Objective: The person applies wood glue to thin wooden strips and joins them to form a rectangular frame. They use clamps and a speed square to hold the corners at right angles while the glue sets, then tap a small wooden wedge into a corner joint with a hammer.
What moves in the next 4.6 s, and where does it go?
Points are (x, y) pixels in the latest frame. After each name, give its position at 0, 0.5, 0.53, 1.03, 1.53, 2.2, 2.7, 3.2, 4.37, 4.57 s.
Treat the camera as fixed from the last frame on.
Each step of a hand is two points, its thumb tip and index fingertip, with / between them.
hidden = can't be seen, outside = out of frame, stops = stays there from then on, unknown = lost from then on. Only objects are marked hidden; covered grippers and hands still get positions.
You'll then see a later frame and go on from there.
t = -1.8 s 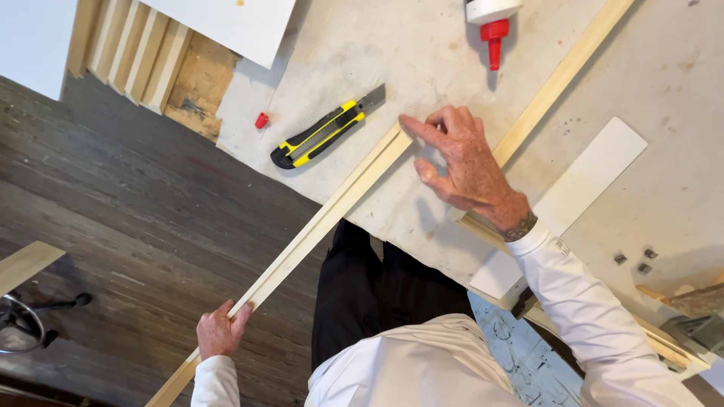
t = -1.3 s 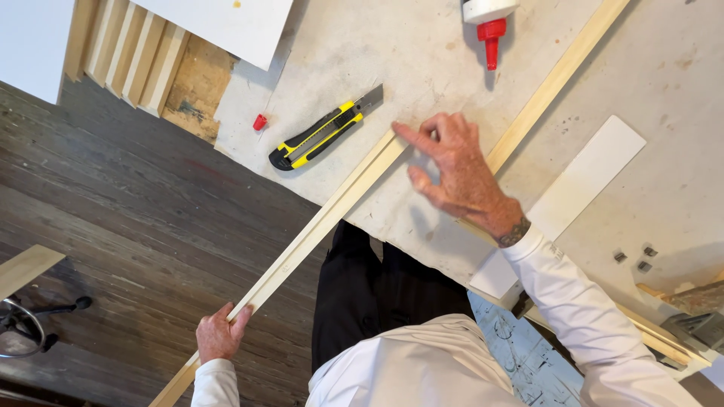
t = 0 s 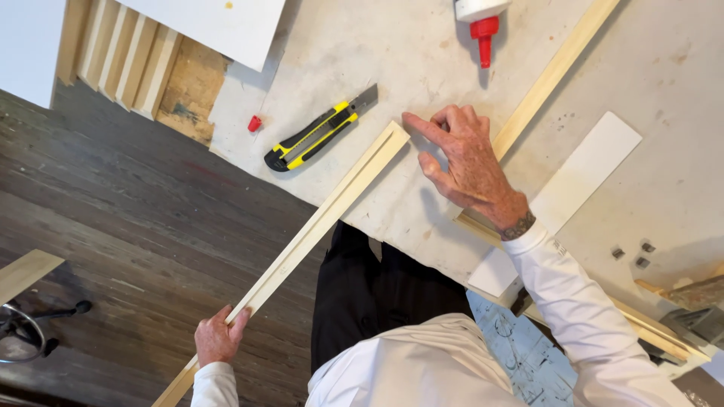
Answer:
L-shaped wooden frame half: (305, 237) (307, 238) (307, 237) (308, 235) (308, 237) (294, 251) (260, 277) (207, 317) (292, 240) (293, 238)
glue bottle with red nozzle: (482, 10) (482, 10) (482, 10) (482, 10) (482, 10) (482, 10) (482, 10) (482, 10) (535, 9) (519, 26)
left hand: (249, 310)/(234, 310) (250, 310)/(235, 311) (250, 309)/(235, 312) (251, 309)/(235, 310) (250, 309)/(234, 307) (230, 324)/(221, 332) unknown
right hand: (420, 156)/(402, 118) (427, 163)/(407, 125) (429, 161)/(409, 125) (425, 165)/(407, 131) (440, 168)/(422, 137) (498, 159)/(500, 97) (315, 269)/(298, 196) (585, 11)/outside (507, 7)/outside (513, 12)/(500, 6)

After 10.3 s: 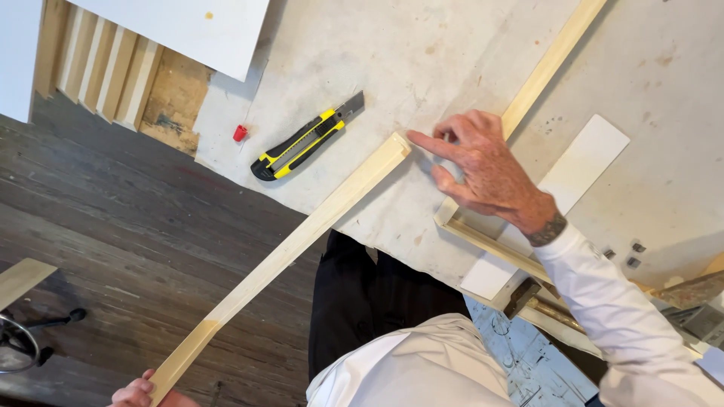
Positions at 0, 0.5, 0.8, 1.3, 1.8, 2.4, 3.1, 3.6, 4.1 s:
right hand: (432, 166)/(411, 136) (431, 168)/(404, 133) (436, 172)/(411, 141) (435, 172)/(416, 147) (426, 178)/(399, 144) (441, 174)/(414, 138) (413, 198)/(413, 145) (412, 220)/(420, 158) (416, 198)/(404, 147)

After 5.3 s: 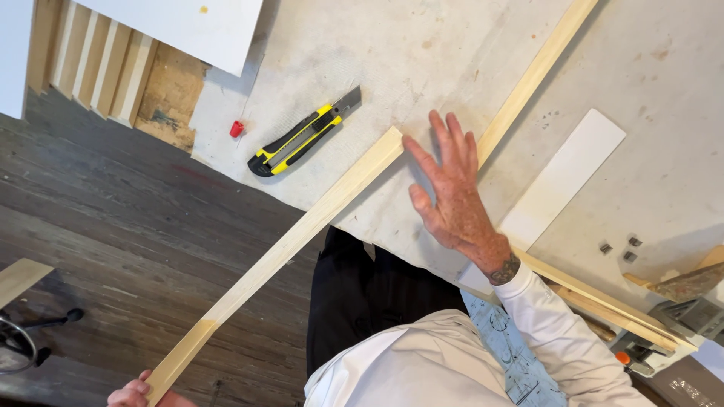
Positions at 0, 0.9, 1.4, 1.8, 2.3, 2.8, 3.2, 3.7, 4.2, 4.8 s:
L-shaped wooden frame half: (286, 244) (276, 254) (255, 269) outside outside outside outside outside outside outside
left hand: (125, 404)/(142, 406) outside outside unknown
right hand: (413, 190)/(404, 136) (325, 234)/(269, 233) (327, 247)/(255, 248) outside outside outside outside outside outside outside

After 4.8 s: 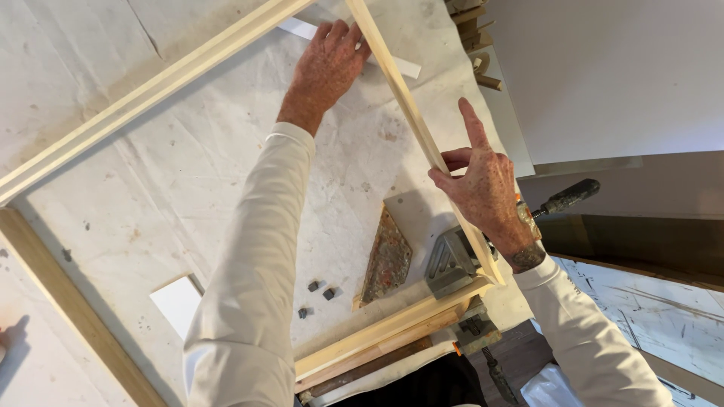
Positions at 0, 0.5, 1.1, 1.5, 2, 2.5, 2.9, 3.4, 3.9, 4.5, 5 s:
L-shaped wooden frame half: (400, 90) (398, 104) (391, 107) (407, 131) (431, 178) stops
rusty triangular metal square: (386, 258) (386, 258) (386, 258) (386, 258) (386, 258) (386, 258) (386, 258) (386, 258) (386, 258) (393, 245) (445, 254)
left hand: (348, 49)/(364, 36) (297, 107)/(290, 80) (286, 106)/(281, 85) (289, 158)/(288, 138) outside/(257, 395) outside outside outside outside (392, 269)/(384, 239) (449, 279)/(435, 248)
right hand: (434, 174)/(463, 100) (424, 174)/(451, 102) (418, 173)/(440, 105) (421, 182)/(450, 121) (555, 300)/(514, 282) outside outside outside outside (569, 378)/(543, 363) (561, 370)/(539, 357)

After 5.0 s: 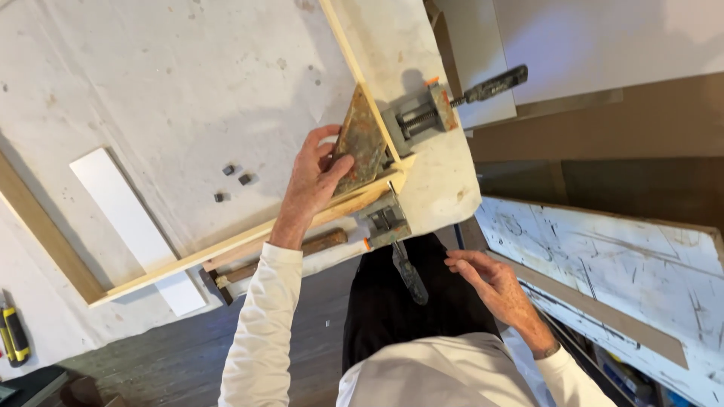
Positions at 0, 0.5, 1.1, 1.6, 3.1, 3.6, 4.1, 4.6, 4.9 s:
scrap wood stick: (311, 224) (311, 224) (307, 230) (344, 211) (342, 214) stops
left hand: (352, 159)/(344, 129) (356, 161)/(337, 124) (292, 233)/(307, 221) (339, 221)/(354, 207) (291, 220)/(305, 205) (366, 208)/(369, 195) (376, 198)/(380, 192) stops
right hand: (460, 263)/(447, 256) (431, 283)/(431, 261) (412, 293)/(427, 263) (411, 291)/(423, 258) (409, 291)/(422, 259) (409, 295)/(424, 269) (418, 279)/(405, 280) (418, 290)/(413, 271) (422, 275)/(394, 291)

